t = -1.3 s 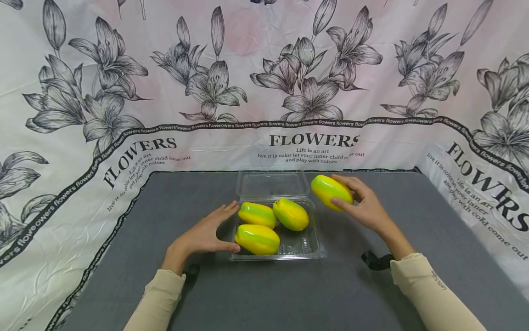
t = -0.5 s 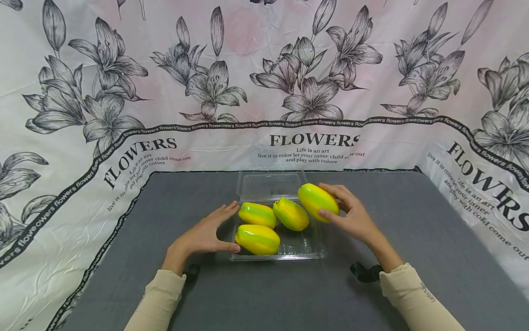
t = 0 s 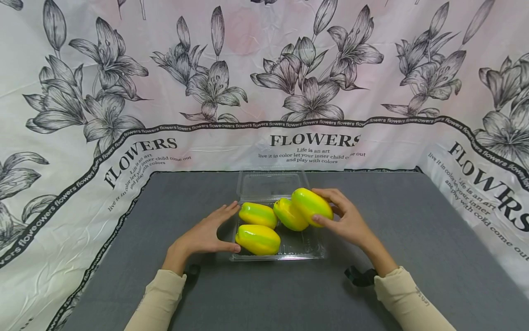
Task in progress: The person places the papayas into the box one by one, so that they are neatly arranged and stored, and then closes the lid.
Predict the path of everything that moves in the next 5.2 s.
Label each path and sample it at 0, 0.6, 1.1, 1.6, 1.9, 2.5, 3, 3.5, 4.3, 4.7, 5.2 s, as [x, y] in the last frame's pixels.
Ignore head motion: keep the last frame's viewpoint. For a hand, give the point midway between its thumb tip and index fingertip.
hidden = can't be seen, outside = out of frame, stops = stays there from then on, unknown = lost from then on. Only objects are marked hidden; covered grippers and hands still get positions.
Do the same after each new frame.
yellow-green papaya: [312, 207] [296, 223] [294, 234] stops
right hand: [316, 203] [303, 220] [300, 232] [302, 237] [302, 235] [315, 205] [317, 189] [308, 183] [312, 171] [314, 166] [317, 171]

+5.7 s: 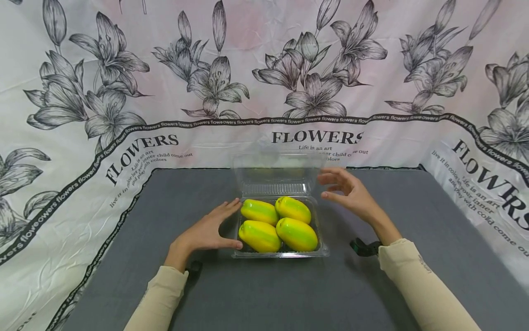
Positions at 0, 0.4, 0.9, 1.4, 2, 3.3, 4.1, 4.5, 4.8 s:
yellow-green papaya: [297, 234] [297, 234] [297, 234] [297, 234] [297, 234] [297, 234] [294, 228] [292, 225] [291, 219]
clear plastic clamshell box: [279, 218] [279, 219] [280, 223] [278, 222] [278, 222] [277, 222] [275, 216] [274, 212] [273, 207]
right hand: [325, 183] [327, 196] [328, 214] [327, 217] [326, 218] [325, 228] [321, 222] [319, 219] [319, 216]

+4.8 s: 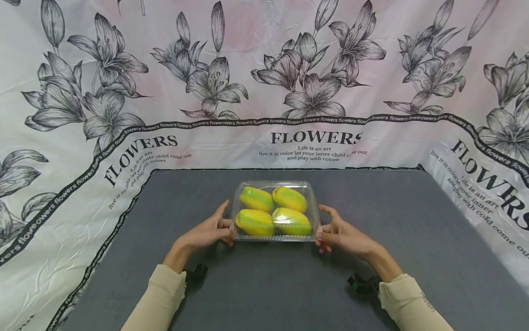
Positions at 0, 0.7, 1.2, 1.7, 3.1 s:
left hand: [238, 213] [245, 228] [244, 226] [246, 228] [243, 222]

